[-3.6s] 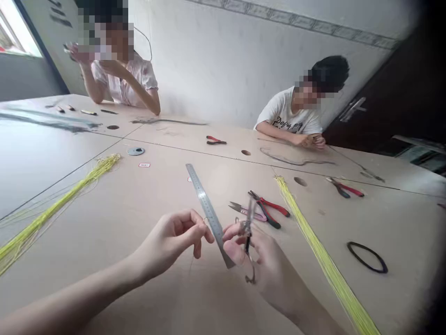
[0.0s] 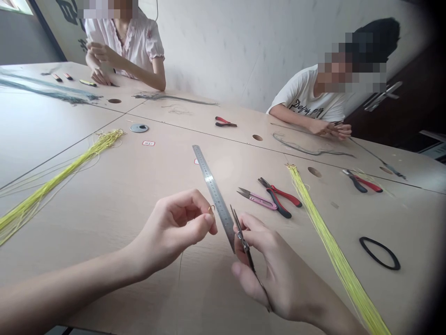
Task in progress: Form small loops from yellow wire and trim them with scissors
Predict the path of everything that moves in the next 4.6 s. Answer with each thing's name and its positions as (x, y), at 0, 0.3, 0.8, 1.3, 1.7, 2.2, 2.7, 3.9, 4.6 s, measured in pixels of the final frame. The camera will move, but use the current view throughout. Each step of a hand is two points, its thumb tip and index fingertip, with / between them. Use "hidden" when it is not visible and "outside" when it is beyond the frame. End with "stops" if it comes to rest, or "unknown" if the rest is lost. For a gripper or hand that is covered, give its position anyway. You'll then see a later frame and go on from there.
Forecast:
metal scissors: (245, 246) (241, 254) (241, 255) (241, 257) (241, 257) (240, 258) (242, 262) stops
yellow wire piece with looped end: (211, 209) (212, 210) (215, 217) (216, 218) (216, 218) (215, 219) (216, 222) stops
left hand: (214, 217)/(207, 228) (216, 218)/(207, 228) (220, 227)/(211, 233) (219, 229)/(211, 234) (217, 231)/(211, 236) (215, 234)/(211, 236) (212, 235)/(210, 237) (210, 238)/(211, 239) (214, 237)/(211, 239)
right hand: (233, 266)/(249, 269) (233, 275)/(249, 274) (235, 277)/(256, 282) (236, 277)/(260, 284) (235, 274)/(259, 282) (236, 273)/(259, 282) (231, 284)/(262, 289) (232, 282)/(262, 286) (233, 294)/(263, 292)

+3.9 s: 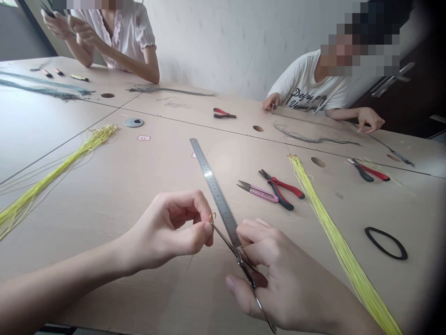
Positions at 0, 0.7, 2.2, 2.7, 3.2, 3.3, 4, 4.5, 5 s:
metal scissors: (241, 259) (242, 260) (261, 214) stops
yellow wire piece with looped end: (212, 218) (213, 219) (229, 233) (232, 234) (231, 236) (231, 236) (235, 230) (229, 229) (225, 222)
left hand: (205, 234)/(204, 236) (209, 233)/(205, 235) (243, 231)/(221, 251) (240, 239)/(223, 257) (232, 232)/(221, 248) (234, 232)/(220, 250) (202, 218)/(217, 212) (232, 234)/(230, 244) (224, 229)/(221, 245)
right hand: (230, 278)/(262, 282) (232, 290)/(263, 288) (239, 232)/(227, 229) (242, 238)/(238, 248) (241, 233)/(237, 241) (236, 238)/(234, 241) (244, 227)/(251, 244) (235, 226)/(236, 240) (243, 227)/(241, 238)

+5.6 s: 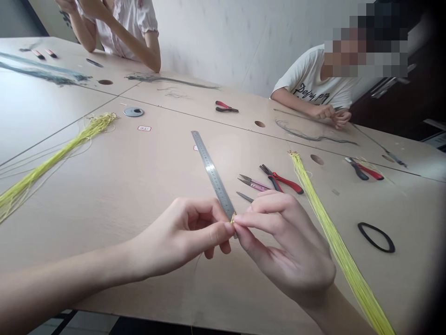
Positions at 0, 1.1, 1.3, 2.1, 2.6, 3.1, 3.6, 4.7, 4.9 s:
yellow wire piece with looped end: (233, 221) (237, 227) (236, 226) (234, 226) (236, 226) (231, 211) (233, 219) (236, 224) (235, 225)
left hand: (241, 237)/(228, 246) (237, 230)/(231, 248) (235, 232)/(230, 249) (229, 228)/(228, 241) (231, 231)/(229, 247) (234, 219)/(227, 238) (237, 227)/(230, 242) (241, 233)/(234, 249) (241, 238)/(235, 249)
right hand: (240, 222)/(235, 223) (242, 226)/(240, 231) (241, 226)/(242, 237) (239, 225)/(238, 231) (240, 226)/(242, 235) (245, 219)/(243, 221) (239, 220)/(236, 221) (246, 224)/(240, 228) (240, 225)/(240, 236)

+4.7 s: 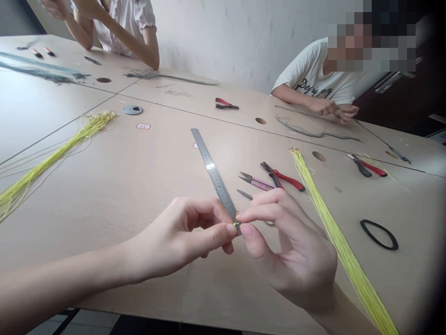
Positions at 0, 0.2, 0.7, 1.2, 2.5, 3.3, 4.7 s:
metal scissors: (247, 196) (247, 196) (247, 196) (247, 196) (247, 196) (259, 203) (284, 228)
yellow wire piece with looped end: (236, 222) (235, 223) (233, 216) (237, 223) (234, 219) (224, 210) (213, 196)
left hand: (241, 232)/(234, 248) (241, 237)/(234, 247) (243, 224)/(231, 240) (241, 222)/(232, 235) (243, 224)/(232, 243) (224, 216)/(218, 228) (217, 203)/(205, 216)
right hand: (246, 222)/(240, 226) (240, 223)/(240, 234) (247, 211)/(238, 212) (243, 208)/(238, 225) (243, 219)/(238, 231) (266, 212)/(263, 208) (234, 266)/(249, 261)

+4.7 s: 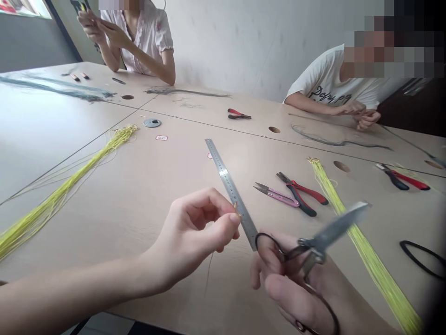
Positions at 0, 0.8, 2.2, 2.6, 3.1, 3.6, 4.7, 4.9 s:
metal scissors: (314, 248) (264, 258) (264, 268) (265, 270) (267, 272) stops
yellow wire piece with looped end: (236, 209) (241, 212) (248, 224) stops
left hand: (240, 217)/(230, 230) (244, 221)/(236, 235) (247, 234)/(241, 243) (242, 234)/(239, 244) stops
right hand: (260, 284)/(275, 279) (239, 270)/(273, 287) (246, 274)/(282, 300) (247, 275)/(282, 300) (248, 291)/(283, 298) (243, 276)/(281, 296) (235, 285)/(284, 301) (236, 291)/(288, 302)

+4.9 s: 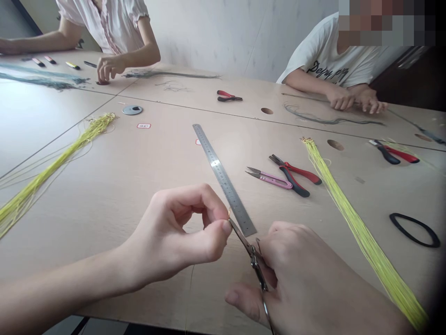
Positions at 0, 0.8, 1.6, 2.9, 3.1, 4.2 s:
metal scissors: (255, 262) (254, 261) (296, 240) (223, 219) (221, 218) (257, 242)
yellow wire piece with looped end: (229, 215) (227, 210) (215, 196) (219, 217) (216, 228) (213, 199)
left hand: (225, 225)/(219, 236) (226, 221)/(220, 234) (219, 202)/(207, 218) (220, 208)/(209, 226) (221, 218)/(207, 236) (219, 203)/(206, 220)
right hand: (223, 282)/(277, 289) (214, 289)/(273, 290) (237, 249)/(254, 250) (209, 256)/(219, 229) (200, 261)/(213, 235) (259, 263)/(294, 278)

